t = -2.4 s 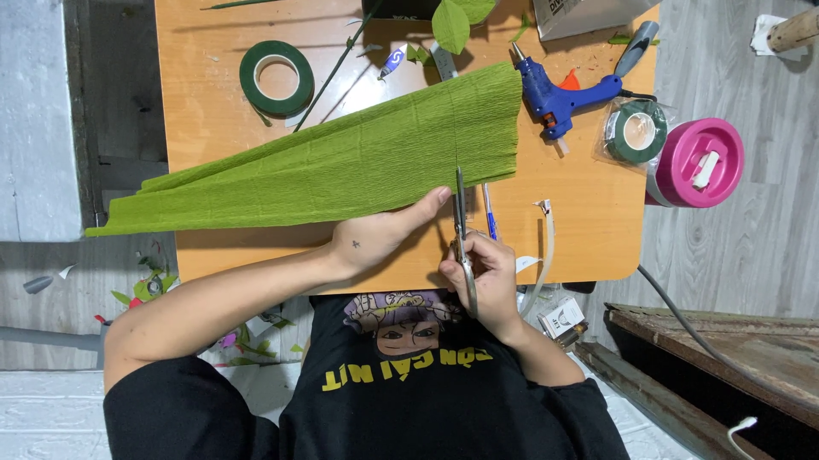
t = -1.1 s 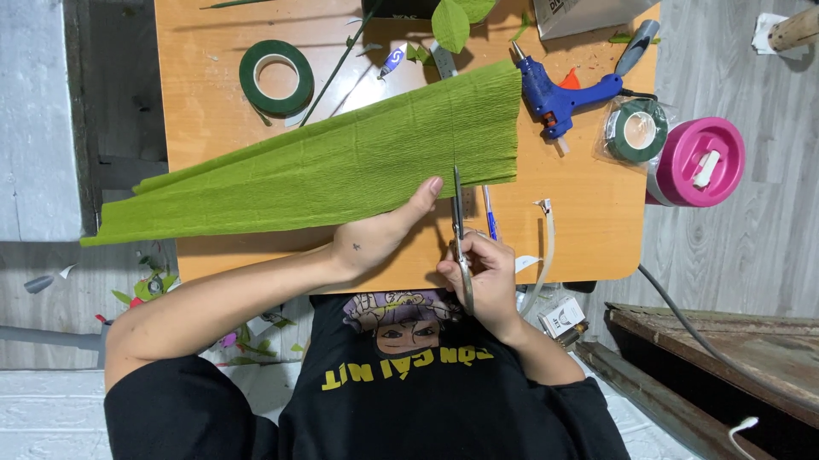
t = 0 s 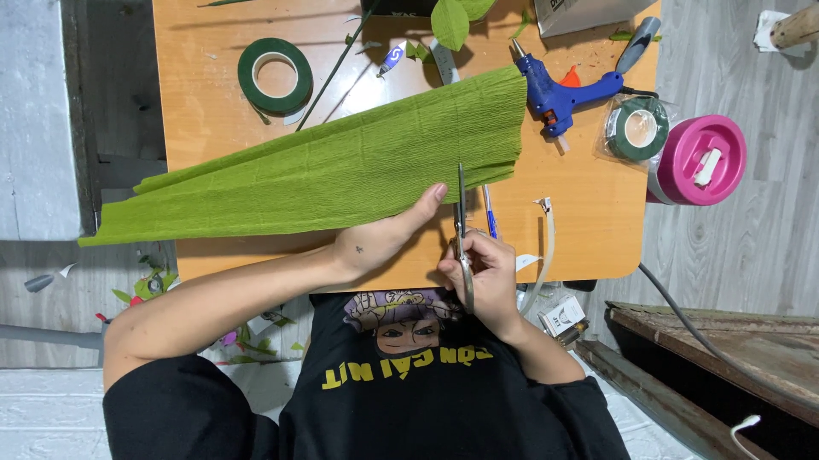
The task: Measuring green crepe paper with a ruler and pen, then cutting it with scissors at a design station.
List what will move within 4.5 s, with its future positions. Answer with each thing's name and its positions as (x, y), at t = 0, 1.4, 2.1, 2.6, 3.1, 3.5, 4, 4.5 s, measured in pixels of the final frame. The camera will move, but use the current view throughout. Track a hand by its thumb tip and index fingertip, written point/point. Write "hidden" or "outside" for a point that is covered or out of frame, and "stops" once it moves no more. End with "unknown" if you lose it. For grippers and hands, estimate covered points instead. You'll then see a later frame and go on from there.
green crepe paper sheet: (330, 170) (334, 174) (334, 177) (334, 179) (336, 181) (341, 181) (365, 189) (370, 193)
metal scissors: (461, 235) (464, 235) (466, 236) (467, 235) (467, 235) (472, 236) (490, 267) (504, 262)
left hand: (435, 222)/(448, 204) (432, 225)/(446, 209) (434, 225)/(450, 211) (435, 222)/(455, 220) (437, 225)/(458, 223) (442, 229)/(464, 231) (463, 247)/(479, 238) (470, 245)/(487, 237)
right hand: (432, 261)/(445, 270) (434, 261)/(445, 269) (435, 261)/(443, 268) (435, 261)/(443, 268) (438, 260)/(445, 269) (439, 260)/(445, 269) (458, 288)/(465, 290) (474, 281)/(476, 291)

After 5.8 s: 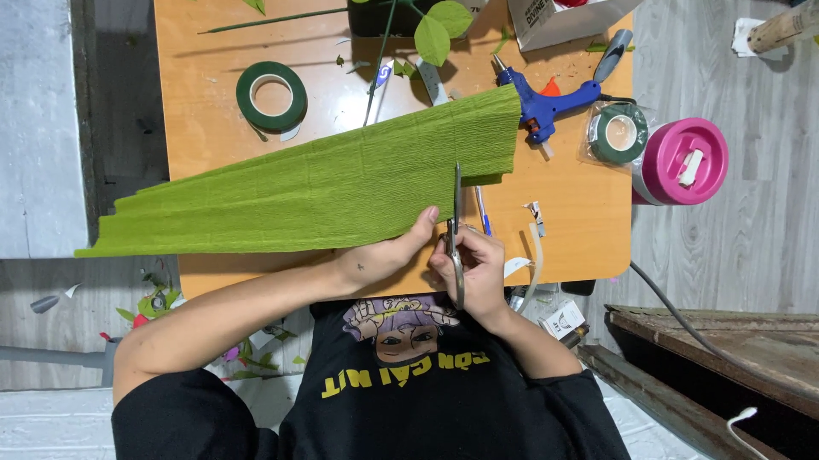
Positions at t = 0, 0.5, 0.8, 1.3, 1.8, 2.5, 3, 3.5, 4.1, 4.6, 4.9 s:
left hand: (439, 231)/(454, 255) (449, 227)/(460, 252) (449, 226)/(458, 251) (452, 229)/(458, 256) (454, 232)/(457, 260) (455, 231)/(450, 270) (456, 229)/(450, 265) (442, 228)/(447, 241) (425, 231)/(445, 219) (426, 229)/(453, 230) (423, 226)/(448, 228)

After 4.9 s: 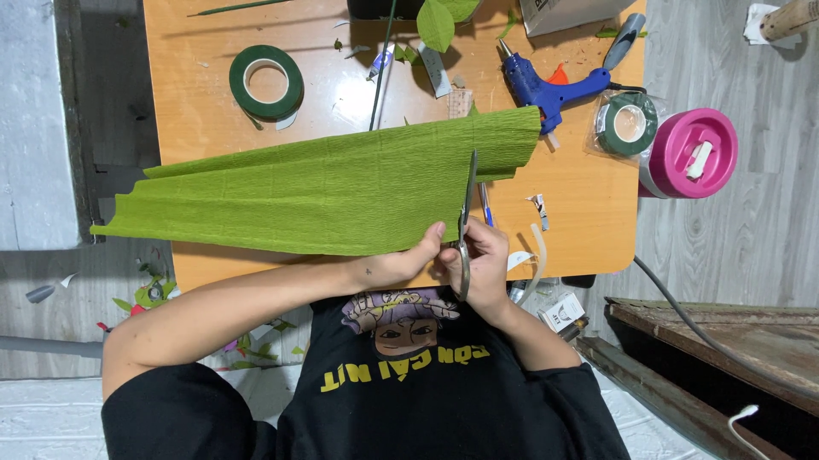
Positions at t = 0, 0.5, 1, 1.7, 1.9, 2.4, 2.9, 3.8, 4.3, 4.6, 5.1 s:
green crepe paper sheet: (335, 190) (335, 191) (332, 192) (320, 165) (310, 156) (325, 170) (311, 151) (268, 189) (266, 188) (266, 186) (280, 179)
left hand: (422, 220)/(448, 221) (416, 213)/(438, 215) (415, 209)/(431, 208) (415, 217)/(418, 205) (413, 207)/(418, 200) (414, 202)/(417, 194) (409, 159)/(394, 171) (404, 212)/(429, 188) (423, 226)/(443, 197) (423, 223)/(430, 198) (431, 225)/(433, 207)

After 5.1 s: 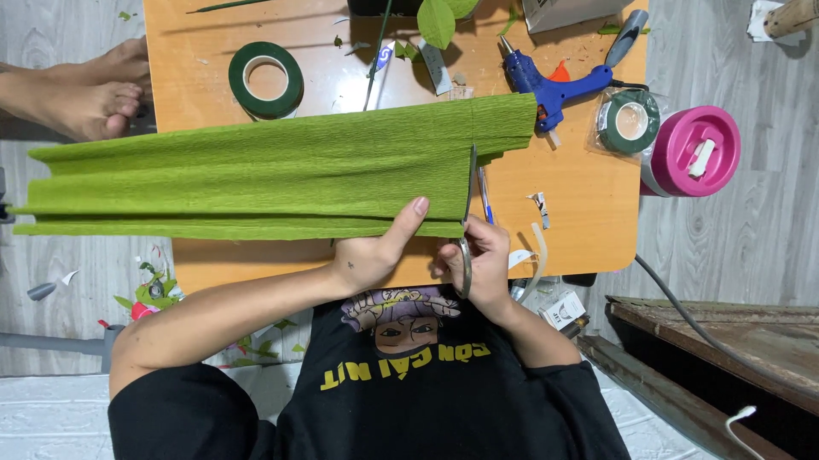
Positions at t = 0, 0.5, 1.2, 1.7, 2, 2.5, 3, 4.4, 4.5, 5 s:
green crepe paper sheet: (282, 178) (279, 182) (279, 185) (276, 190) (277, 191) (274, 199) (272, 196) (293, 134) (280, 134) (272, 164)
metal scissors: (467, 220) (469, 218) (472, 218) (477, 222) (477, 220) (478, 219) (477, 218) (450, 231) stops
left hand: (433, 224)/(436, 206) (438, 232)/(438, 209) (439, 236)/(443, 208) (439, 236)/(452, 211) (436, 234)/(457, 211) (428, 229)/(461, 212) (412, 239)/(440, 225) (421, 193)/(391, 153) (417, 197)/(389, 156) (410, 204)/(385, 165)
right hand: (437, 250)/(435, 251) (437, 249)/(432, 244) (438, 251)/(435, 246) (450, 258)/(438, 243) (453, 252)/(441, 241) (454, 252)/(443, 244) (448, 253)/(439, 246) (424, 262)/(433, 255) stops

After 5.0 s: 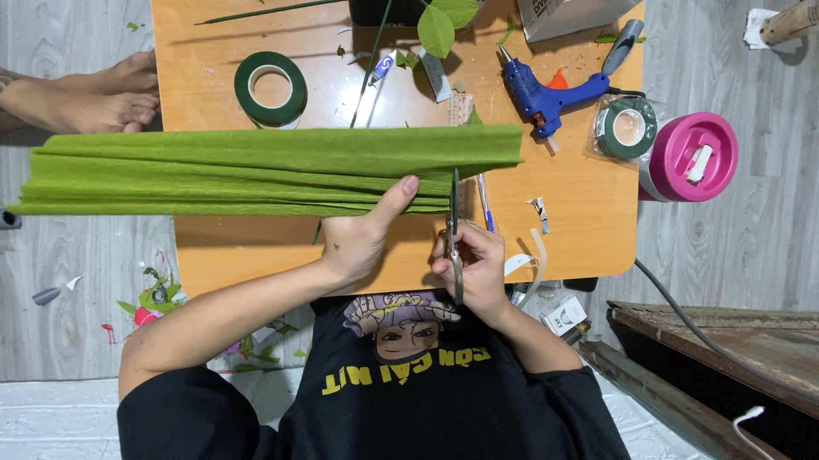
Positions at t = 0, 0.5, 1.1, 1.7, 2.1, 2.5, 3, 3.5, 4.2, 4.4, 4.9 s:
green crepe paper sheet: (275, 170) (280, 168) (274, 186) (271, 193) (269, 195) (268, 199) (268, 200) (268, 200) (270, 180) (268, 169) (264, 186)
metal scissors: (453, 235) (456, 236) (462, 233) (464, 233) (466, 230) (466, 227) (467, 226) (467, 226) (457, 230) stops
left hand: (410, 210)/(386, 171) (414, 209)/(397, 178) (424, 213)/(423, 198) (419, 224)/(419, 209) (421, 220)/(420, 208) (424, 221)/(423, 210) (430, 225)/(431, 208) (435, 227)/(439, 207) (420, 204)/(409, 180) (416, 201)/(402, 182) (413, 212)/(398, 183)

